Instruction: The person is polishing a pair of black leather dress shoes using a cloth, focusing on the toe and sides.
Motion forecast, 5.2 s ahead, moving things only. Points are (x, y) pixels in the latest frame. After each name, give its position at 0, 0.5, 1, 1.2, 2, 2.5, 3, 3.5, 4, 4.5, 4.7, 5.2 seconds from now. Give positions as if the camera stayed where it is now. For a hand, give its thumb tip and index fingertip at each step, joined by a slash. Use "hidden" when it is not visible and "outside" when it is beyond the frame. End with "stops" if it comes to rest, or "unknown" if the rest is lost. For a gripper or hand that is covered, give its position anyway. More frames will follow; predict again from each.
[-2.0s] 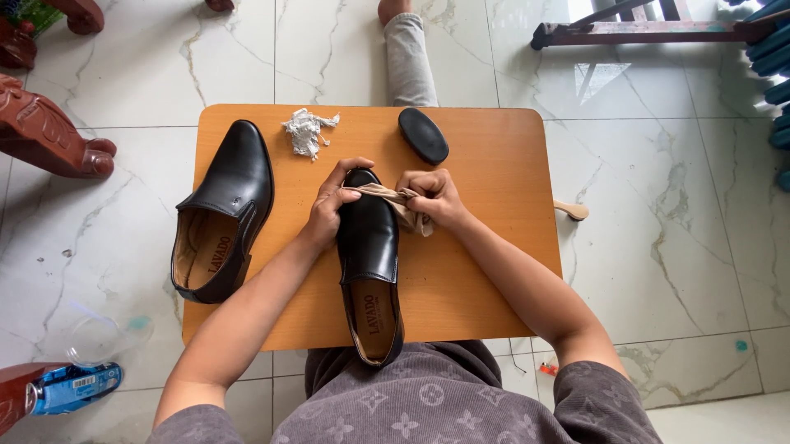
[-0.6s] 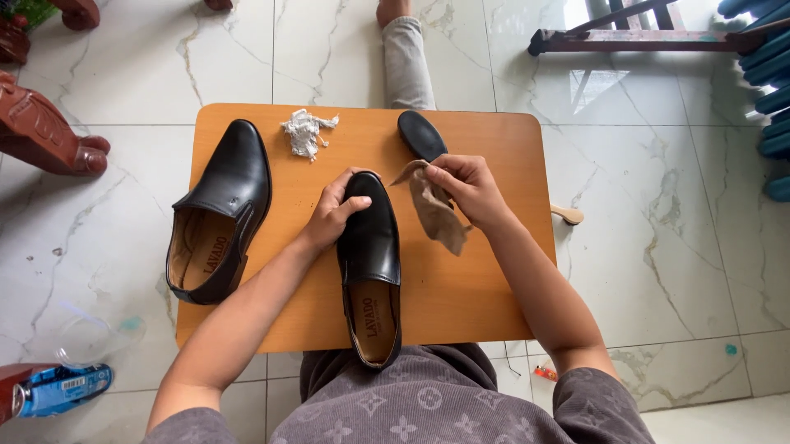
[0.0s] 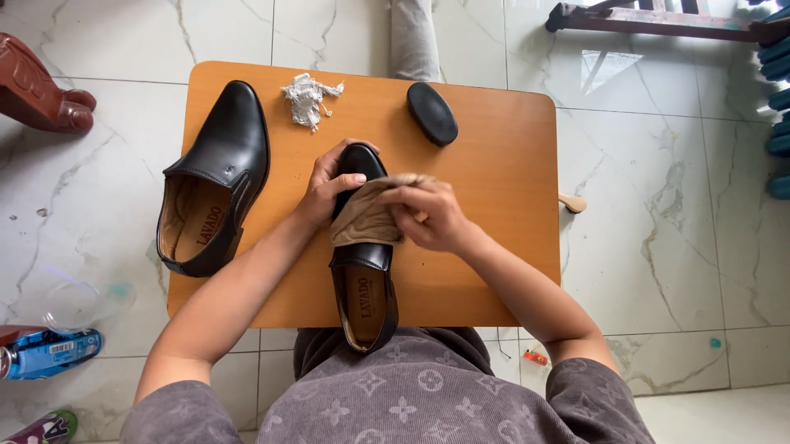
black leather loafer: (363, 250) (365, 248) (372, 248) (376, 248) (386, 231) (386, 225) (385, 233) (386, 228) (381, 241) (371, 230) (387, 237) (370, 206)
beige polishing cloth: (368, 215) (357, 203) (357, 198) (360, 191) (382, 162) (383, 157) (401, 159) (429, 113) (365, 179) (345, 145) (365, 143) (340, 132)
left hand: (366, 179)/(373, 155) (345, 161)/(359, 143) (341, 174)/(352, 119) (336, 171)/(358, 121) (375, 226)/(390, 193) (355, 239)/(375, 215) (376, 231)/(386, 217) (393, 242)/(390, 174) (379, 232)/(380, 173) (376, 213)/(352, 140) (378, 224)/(349, 123) (376, 230)/(376, 148)
right hand: (390, 211)/(375, 208) (379, 207)/(355, 168) (361, 194)/(342, 142) (357, 182)/(368, 153) (346, 157)/(393, 159) (360, 154)/(366, 138) (396, 151)/(435, 170) (449, 100)/(449, 109) (388, 161)/(381, 172) (368, 205)/(348, 197) (381, 176)/(365, 175) (371, 143)/(353, 91)

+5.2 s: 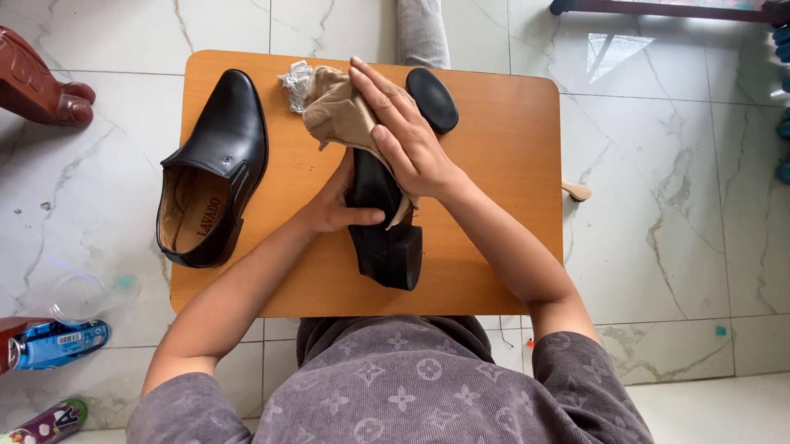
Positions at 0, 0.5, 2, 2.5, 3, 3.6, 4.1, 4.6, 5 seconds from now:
black leather loafer: (373, 195) (351, 187) (338, 147) (334, 149) (375, 141) (365, 131) (354, 161) (377, 203) (355, 157)
beige polishing cloth: (343, 117) (325, 113) (370, 114) (365, 120) (393, 102) (390, 104) (392, 136) (373, 143) (377, 117)
left hand: (378, 219)/(379, 135) (368, 194)/(337, 132) (378, 180)/(309, 98) (381, 166)/(333, 92) (402, 164)/(348, 95) (404, 158)/(353, 69) (411, 162)/(308, 40) (397, 158)/(310, 43) (395, 180)/(309, 52)
right hand: (374, 129)/(356, 75) (361, 184)/(347, 102) (374, 183)/(348, 143) (430, 248)/(392, 203) (420, 201)/(414, 177) (438, 172)/(441, 171) (419, 199)/(406, 184) (428, 220)/(413, 205) (409, 152)/(406, 180)

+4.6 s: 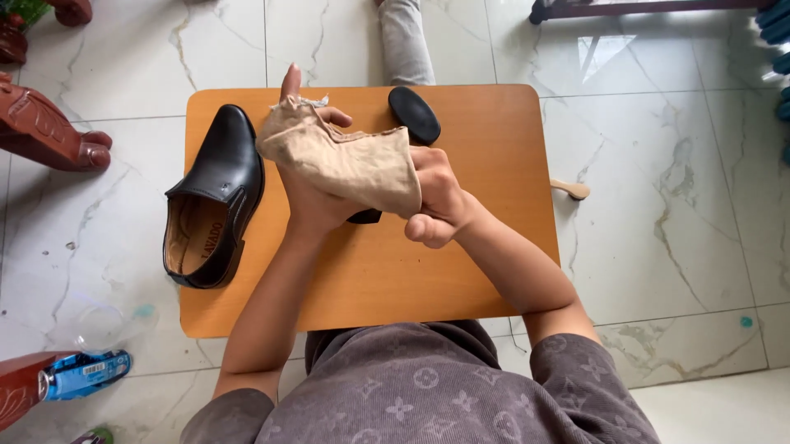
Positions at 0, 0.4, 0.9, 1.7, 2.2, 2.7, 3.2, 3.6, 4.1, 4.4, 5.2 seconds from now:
black leather loafer: (363, 215) (335, 174) (333, 179) (331, 187) (329, 185) (298, 215) (339, 209) (353, 235) (349, 188) (339, 191) (328, 185)
beige polishing cloth: (346, 159) (353, 134) (353, 173) (367, 147) (408, 107) (336, 179) (330, 158) (338, 186) (349, 144) (330, 139) (338, 215)
left hand: (378, 170)/(286, 73) (374, 191)/(284, 81) (364, 146)/(272, 88) (347, 203)/(271, 105) (347, 200)/(267, 102) (336, 162)/(258, 96) (366, 193)/(254, 123) (376, 176)/(274, 124) (391, 211)/(257, 115) (369, 229)/(251, 124) (343, 149)/(284, 96)
right hand: (401, 227)/(393, 214) (384, 164)/(386, 191) (392, 202)/(407, 226) (396, 139)/(396, 167) (464, 90)/(441, 84) (387, 210)/(341, 204) (383, 235)/(338, 186) (411, 215)/(339, 182) (398, 192)/(341, 165) (390, 191)/(338, 171) (390, 284)/(326, 190)

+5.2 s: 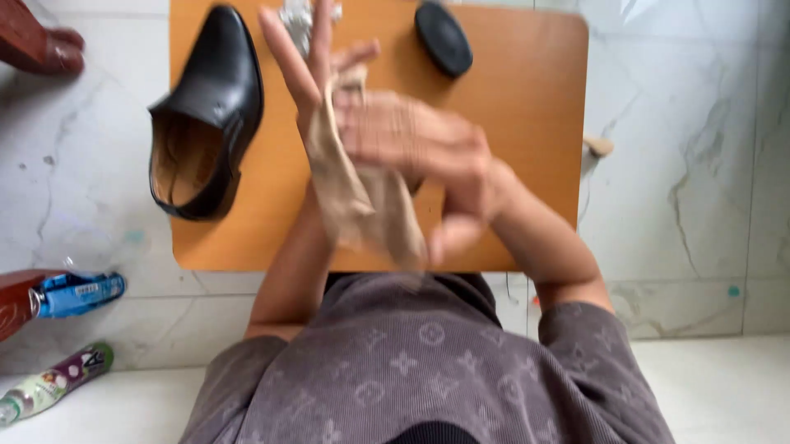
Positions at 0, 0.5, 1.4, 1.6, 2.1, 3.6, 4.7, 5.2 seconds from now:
black leather loafer: (350, 146) (341, 140) (339, 146) (319, 131) (356, 157) (375, 139) (365, 142) (360, 147)
beige polishing cloth: (362, 185) (424, 75) (557, 122) (538, 132) stops
black oval shoe brush: (442, 39) (442, 39) (442, 39) (442, 39) (384, 116) (402, 78) (393, 100) (390, 114)
left hand: (368, 102)/(300, 25) (374, 164)/(268, 36) (346, 185)/(338, 91) (294, 147)/(309, 51) (319, 78)/(357, 63) (316, 76)/(335, 76) (317, 61)/(350, 64) (313, 72)/(345, 59)
right hand: (415, 269)/(348, 153) (495, 44)/(440, 30) (590, 43)/(569, 38) (466, 59)/(490, 24) (385, 129)/(382, 79) (408, 77)/(402, 59) (404, 117)/(391, 71) (383, 131)/(378, 68)

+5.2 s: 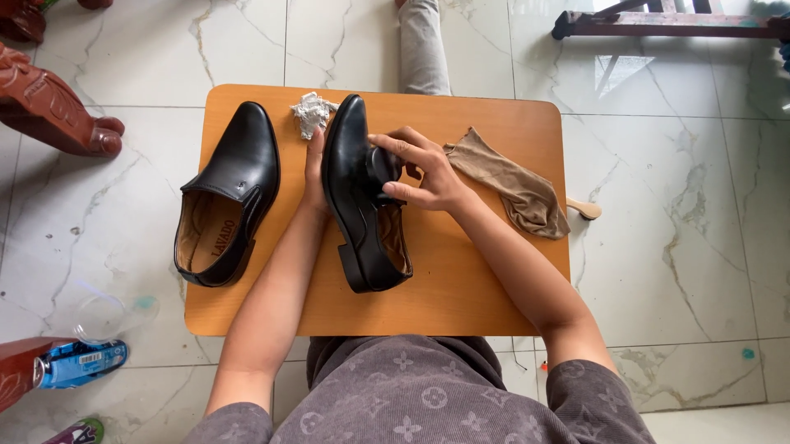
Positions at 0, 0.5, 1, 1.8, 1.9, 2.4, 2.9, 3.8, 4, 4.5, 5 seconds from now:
black leather loafer: (360, 197) (366, 201) (372, 209) (368, 208) (366, 206) (362, 213) (363, 216) (366, 220) (370, 222) (366, 212) (358, 199)
black oval shoe brush: (383, 171) (387, 165) (381, 163) (381, 164) (377, 171) (389, 152) (385, 164) (399, 133) (398, 140) (391, 152) (384, 183)
left hand: (317, 135)/(346, 122) (333, 135)/(348, 116) (346, 141)/(355, 108) (345, 143)/(356, 107) (346, 143)/(358, 107) (353, 147)/(370, 113) (360, 148)/(376, 112) (366, 157)/(382, 113) (374, 157)/(391, 116) (357, 148)/(371, 103) (333, 131)/(340, 91)
right hand: (380, 184)/(373, 131) (373, 178)/(371, 126) (378, 178)/(383, 121) (376, 194)/(395, 165) (373, 206)/(394, 172) (373, 184)/(397, 140) (371, 198)/(395, 145) (386, 160)/(409, 123) (386, 168)/(409, 129) (382, 170)/(407, 158) (389, 192)/(407, 177)

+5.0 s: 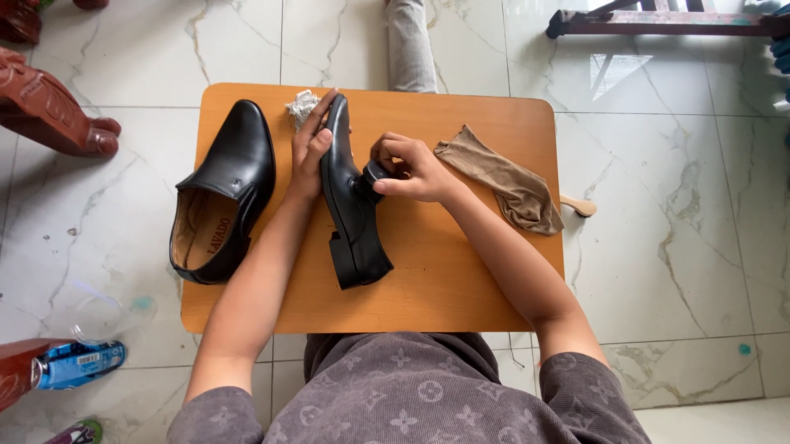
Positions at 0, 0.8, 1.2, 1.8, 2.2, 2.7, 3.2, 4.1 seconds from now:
black leather loafer: (351, 197) (353, 199) (352, 200) (355, 201) (351, 200) (348, 207) (345, 215) (337, 214)
black oval shoe brush: (373, 179) (372, 180) (370, 178) (366, 155) (367, 158) (365, 158) (377, 145) (367, 151)
left hand: (323, 129)/(329, 90) (330, 129)/(335, 92) (333, 130)/(338, 94) (336, 131)/(341, 95) (339, 131)/(349, 93) (341, 138)/(354, 99) (346, 148)/(365, 107) (344, 149)/(370, 110)
right hand: (379, 188)/(397, 173) (377, 200)/(391, 173) (373, 190)/(390, 170) (364, 179)/(390, 165) (362, 175)/(371, 137) (360, 179)/(364, 143) (369, 167)/(379, 135) (364, 174)/(371, 121)

